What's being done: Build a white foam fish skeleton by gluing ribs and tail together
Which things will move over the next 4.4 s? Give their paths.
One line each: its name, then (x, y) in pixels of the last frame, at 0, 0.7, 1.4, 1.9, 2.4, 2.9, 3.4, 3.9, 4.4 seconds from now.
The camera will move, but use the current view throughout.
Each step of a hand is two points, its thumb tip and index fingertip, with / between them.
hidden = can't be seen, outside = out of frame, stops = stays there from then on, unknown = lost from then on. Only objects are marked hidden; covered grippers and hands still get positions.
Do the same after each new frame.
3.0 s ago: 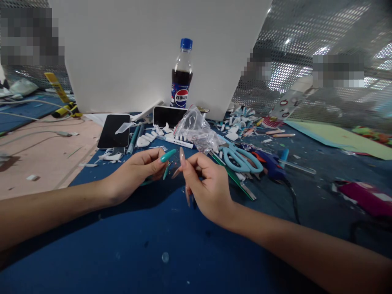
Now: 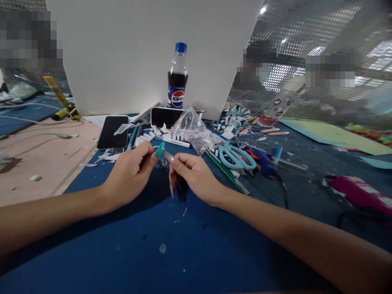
thin clear beading thread: (167, 158) (179, 151) (183, 150) stops
left hand: (154, 154)/(147, 164) (155, 151)/(153, 155) (158, 153)/(162, 154) (158, 152)/(160, 154) (156, 154)/(156, 148) (157, 160)/(154, 151) (157, 155)/(156, 150) (160, 153)/(161, 154) (161, 153)/(161, 156)
right hand: (167, 157)/(173, 174) (180, 145)/(183, 164) (184, 144)/(187, 162) stops

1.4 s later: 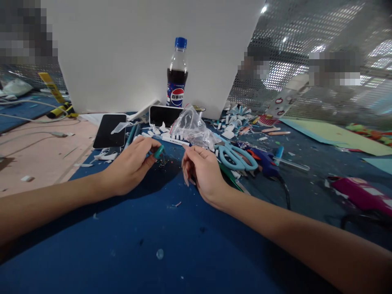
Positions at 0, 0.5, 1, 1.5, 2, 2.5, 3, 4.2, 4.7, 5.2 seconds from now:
left hand: (156, 153)/(160, 154) (156, 152)/(158, 154) (154, 154)/(155, 147) (156, 160)/(152, 150) (156, 155)/(154, 150) (158, 153)/(159, 154) (159, 152)/(159, 156) (162, 160)/(157, 151) (158, 156)/(155, 152) (162, 163)/(159, 166)

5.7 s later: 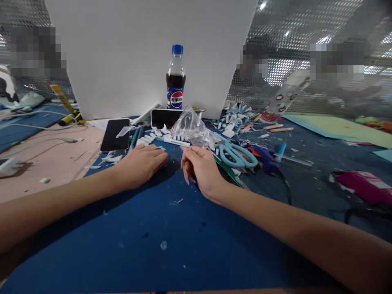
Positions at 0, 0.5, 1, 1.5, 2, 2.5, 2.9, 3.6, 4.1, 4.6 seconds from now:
thin clear beading thread: (181, 149) (171, 156) stops
left hand: (162, 162)/(159, 166) (164, 153)/(162, 158) (165, 154)/(162, 161) (165, 153)/(163, 160) (165, 154)/(163, 160) (165, 153)/(162, 160) (165, 153)/(162, 160) (166, 153)/(161, 161) (165, 153)/(162, 160) (160, 150)/(156, 158)
right hand: (181, 146)/(185, 163) (174, 156)/(181, 177) (177, 155)/(180, 176) (176, 156)/(180, 176) (176, 155)/(179, 176) (176, 156)/(180, 176) (177, 155)/(179, 176) (176, 157)/(179, 176) (176, 156)/(179, 176) (178, 154)/(180, 174)

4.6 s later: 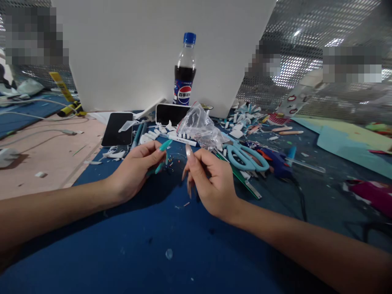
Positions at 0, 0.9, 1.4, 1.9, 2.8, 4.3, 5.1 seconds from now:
left hand: (166, 148)/(161, 157) (166, 160)/(162, 164) (162, 166)/(160, 169) (161, 159)/(156, 165) (161, 161)/(153, 165) (172, 153)/(170, 168) (173, 154)/(171, 169)

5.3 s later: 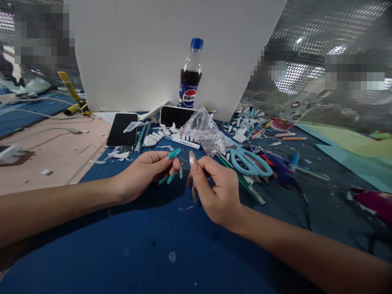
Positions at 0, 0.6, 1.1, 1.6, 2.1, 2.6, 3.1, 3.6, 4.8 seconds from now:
left hand: (178, 157)/(175, 172) (179, 157)/(176, 171) (178, 155)/(176, 170) (179, 154)/(173, 166) (175, 154)/(172, 166) (177, 158)/(171, 172) (155, 139)/(156, 152) (164, 145)/(162, 158) (165, 156)/(160, 161)
right hand: (193, 163)/(194, 185) (192, 163)/(194, 183) (188, 167)/(193, 187) (186, 168)/(193, 189) (185, 162)/(188, 184) (184, 162)/(183, 178) (196, 155)/(183, 180) (185, 159)/(181, 178) (195, 153)/(192, 178)

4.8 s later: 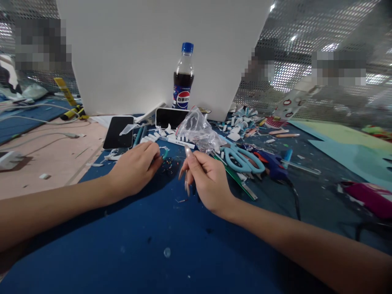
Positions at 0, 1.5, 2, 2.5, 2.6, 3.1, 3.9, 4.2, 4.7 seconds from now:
thin clear beading thread: (183, 155) (182, 154) (182, 154) (193, 148) (195, 149) (192, 149) (197, 147) (203, 141) (197, 146)
left hand: (160, 156)/(155, 161) (166, 167)/(157, 163) (158, 149)/(151, 150) (143, 133)/(141, 140) (143, 132)/(141, 139) (141, 131)/(141, 139) (155, 139)/(155, 150) (155, 140)/(155, 155) (156, 140)/(150, 160)
right hand: (187, 152)/(185, 176) (185, 152)/(184, 175) (185, 152)/(184, 174) (196, 142)/(194, 163) (196, 142)/(194, 162) (194, 142)/(193, 164) (200, 142)/(194, 163) (205, 138)/(199, 159) (198, 145)/(193, 165)

